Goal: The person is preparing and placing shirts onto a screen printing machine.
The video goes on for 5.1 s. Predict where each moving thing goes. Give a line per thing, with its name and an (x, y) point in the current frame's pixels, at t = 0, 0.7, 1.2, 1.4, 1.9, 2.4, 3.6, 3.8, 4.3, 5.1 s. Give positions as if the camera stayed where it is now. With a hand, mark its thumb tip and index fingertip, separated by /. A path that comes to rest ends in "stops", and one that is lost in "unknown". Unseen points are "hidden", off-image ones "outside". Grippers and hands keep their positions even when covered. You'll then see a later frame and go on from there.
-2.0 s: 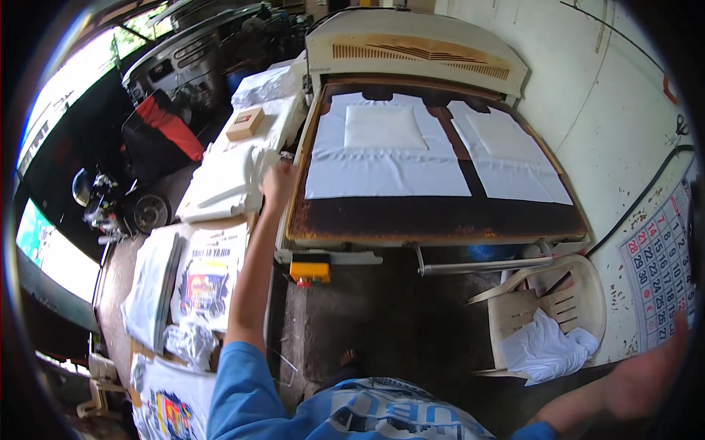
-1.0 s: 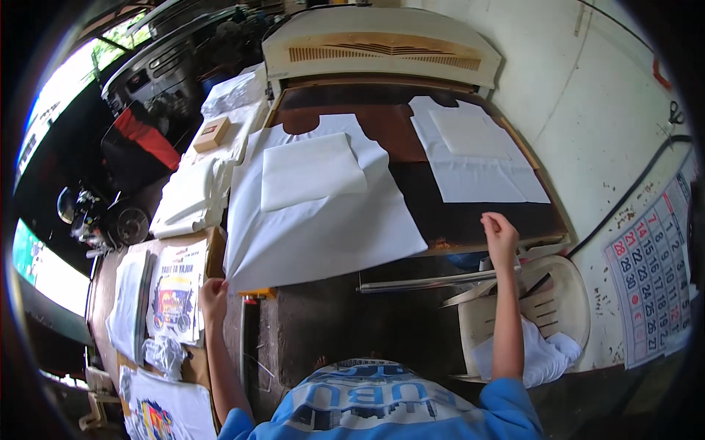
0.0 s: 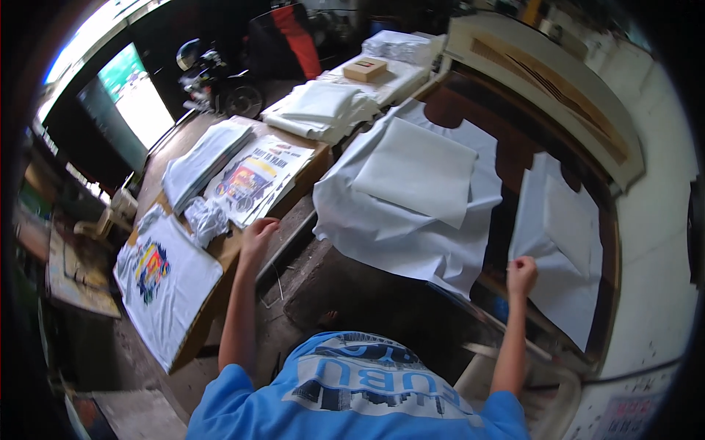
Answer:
white printed shirt panel: (559, 244) (524, 261) stops
white transfer paper sheet: (419, 170) (425, 173) (383, 212) (370, 227) (387, 232) (344, 197) (313, 201) (287, 190) (278, 140) (318, 97)
white transfer paper sheet: (569, 223) (536, 245) (537, 250) (536, 250) (518, 243) (391, 225) (308, 194) (283, 184) (277, 130) (321, 97)
left hand: (274, 225)/(277, 223) (360, 184)/(359, 186) (318, 255)/(317, 256) (311, 279)/(310, 280) (332, 281)/(332, 281) (333, 250)/(339, 263) (269, 235)/(284, 247) (250, 229)/(267, 234) (223, 233)/(218, 234) (232, 242)/(212, 254)
right hand: (516, 261)/(517, 265) (487, 263)/(496, 265) (503, 259)/(512, 258) (491, 263)/(506, 256) (481, 243)/(482, 242) (340, 262)/(343, 259) (334, 239)/(338, 229) (302, 204)/(310, 193) (297, 104)/(296, 105) (320, 114)/(325, 116)

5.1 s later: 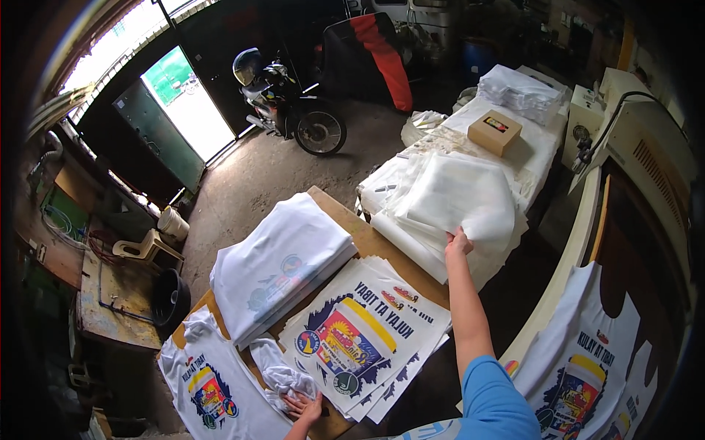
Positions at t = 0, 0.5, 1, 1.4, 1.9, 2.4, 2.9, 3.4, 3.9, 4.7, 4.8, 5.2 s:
white printed shirt panel: (573, 390) (573, 390) (573, 390) (573, 390) (573, 390) (573, 390) (573, 390) (552, 418) outside outside outside outside
white printed shirt panel: (628, 412) (628, 412) (628, 412) (628, 412) hidden (625, 413) (599, 394) (553, 415) outside outside outside outside
white transfer paper sheet: (465, 198) (449, 196) stops
left hand: (321, 391)/(292, 391) (322, 390)/(295, 389) (314, 382)/(298, 373) outside outside (613, 422)/(614, 408) (493, 434)/(490, 412) (445, 428)/(449, 421) outside unknown
right hand: (460, 224)/(465, 226) (416, 249)/(408, 251) outside outside unknown

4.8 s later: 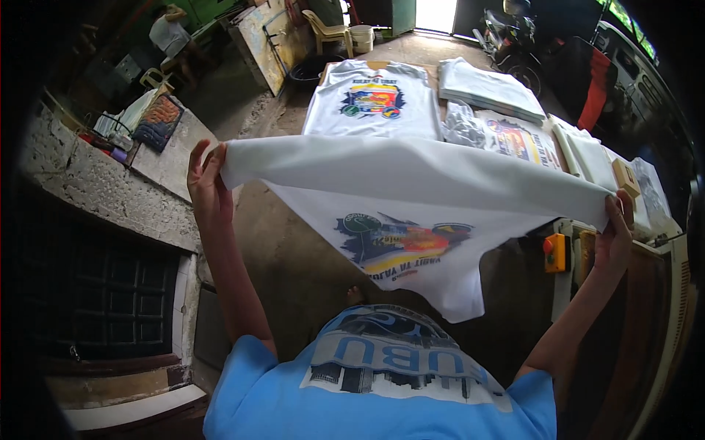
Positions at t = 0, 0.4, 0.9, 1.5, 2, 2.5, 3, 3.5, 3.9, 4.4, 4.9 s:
white printed shirt panel: (399, 225) (342, 202) (366, 120) (374, 68) hidden hidden hidden hidden hidden hidden hidden
white printed shirt panel: (399, 192) (342, 179) (367, 115) (374, 60) (377, 109) (378, 116) (372, 114) (376, 119) stops
left hand: (214, 149)/(207, 139) (169, 156)/(163, 144) (257, 46)/(253, 45) (278, 65)/(274, 63) (304, 165)/(303, 163) (301, 171)/(296, 164) (306, 170)/(302, 161) (310, 160)/(306, 153) (335, 193)/(335, 190) (381, 332)/(392, 330) (408, 375)/(420, 372)
right hand: (615, 205)/(620, 192) (569, 158)/(579, 152) (484, 26)/(485, 23) (470, 71)/(473, 70) (452, 170)/(452, 168) (452, 183)/(454, 178) (414, 240)/(423, 232) (358, 302)/(366, 298) (297, 388)/(301, 386) (297, 420)/(300, 421) outside

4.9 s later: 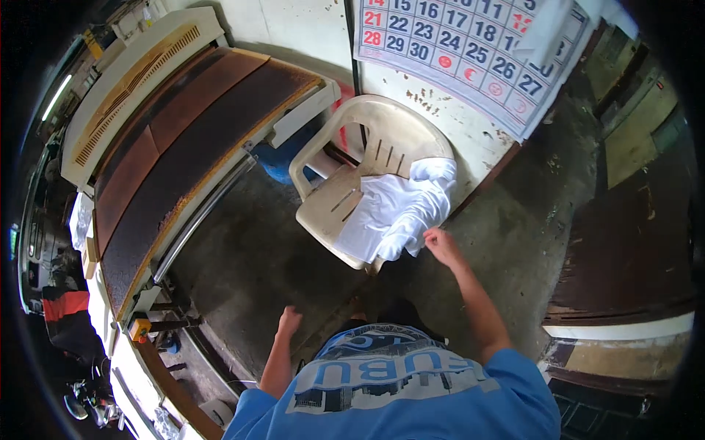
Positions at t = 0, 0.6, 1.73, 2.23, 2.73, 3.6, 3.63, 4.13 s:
blank white shirt panel: hidden (418, 210) (308, 287) (285, 332) (233, 376) (94, 344) (91, 342) (122, 262)
blank white shirt panel: hidden (419, 208) (301, 262) (291, 268) (317, 185) (263, 107) stops
left hand: (300, 317)/(292, 308) (372, 290)/(364, 280) (330, 289)/(335, 291) (251, 352)/(256, 345) outside (99, 361)/(94, 358) (96, 362)/(90, 360) (80, 272)/(70, 270)
right hand: (427, 241)/(427, 234) (435, 195)/(434, 188) (292, 261)/(289, 259) (274, 260)/(276, 264) (385, 103)/(375, 99) (148, 287)/(130, 278) (149, 301)/(133, 297) (123, 163)/(129, 155)

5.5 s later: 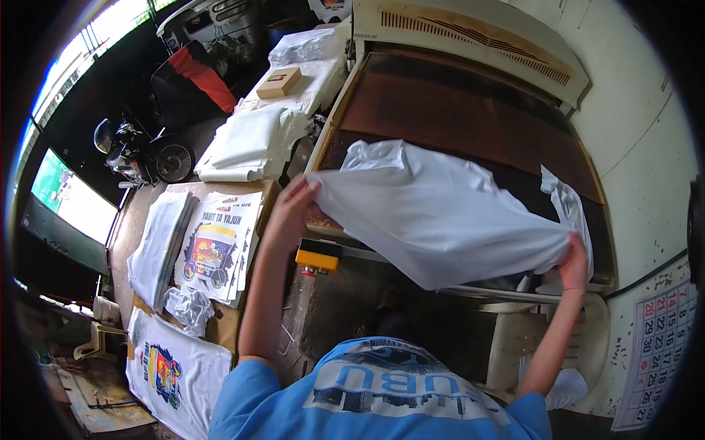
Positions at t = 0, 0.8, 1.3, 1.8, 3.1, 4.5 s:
blank white shirt panel: (430, 214) (417, 130) (419, 101) (419, 144) (351, 146) (351, 146)
blank white shirt panel: (569, 214) (569, 214) (569, 214) (569, 214) (569, 214) (540, 236)
left hand: (319, 187)/(324, 174) (324, 16)/(323, 8) (340, 63)/(337, 54) (348, 136)/(348, 130) (349, 208)/(353, 204) (569, 242)/(568, 247)
right hand: (575, 236)/(571, 231) (547, 54)/(542, 52) (518, 95)/(516, 99) (500, 164)/(503, 168) (525, 276)/(526, 277) (588, 294)/(584, 291)

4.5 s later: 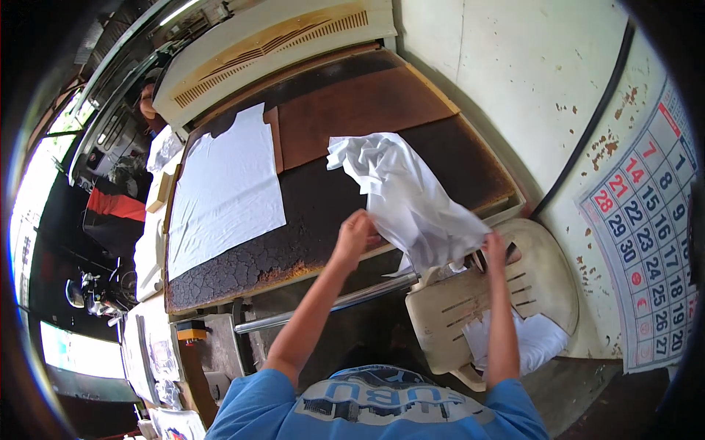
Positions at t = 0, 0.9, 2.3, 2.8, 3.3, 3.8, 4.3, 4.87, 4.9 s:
blank white shirt panel: (408, 198) (339, 164) (330, 57) (355, 115) (357, 121) (354, 134) (336, 139) stops
left hand: (374, 213)/(382, 217) (112, 164)/(126, 146) (223, 82)/(228, 85) (286, 165)/(283, 168) (293, 187)/(289, 180) (295, 209)/(290, 203) (246, 350)/(241, 344) (238, 415)/(235, 411) (233, 410)/(231, 407)
right hand: (494, 234)/(490, 232) (606, 65)/(588, 55) (436, 18)/(432, 17) (442, 109)/(443, 108) (467, 135)/(469, 130) (479, 144)/(481, 134) (353, 207)/(349, 199) outside outside

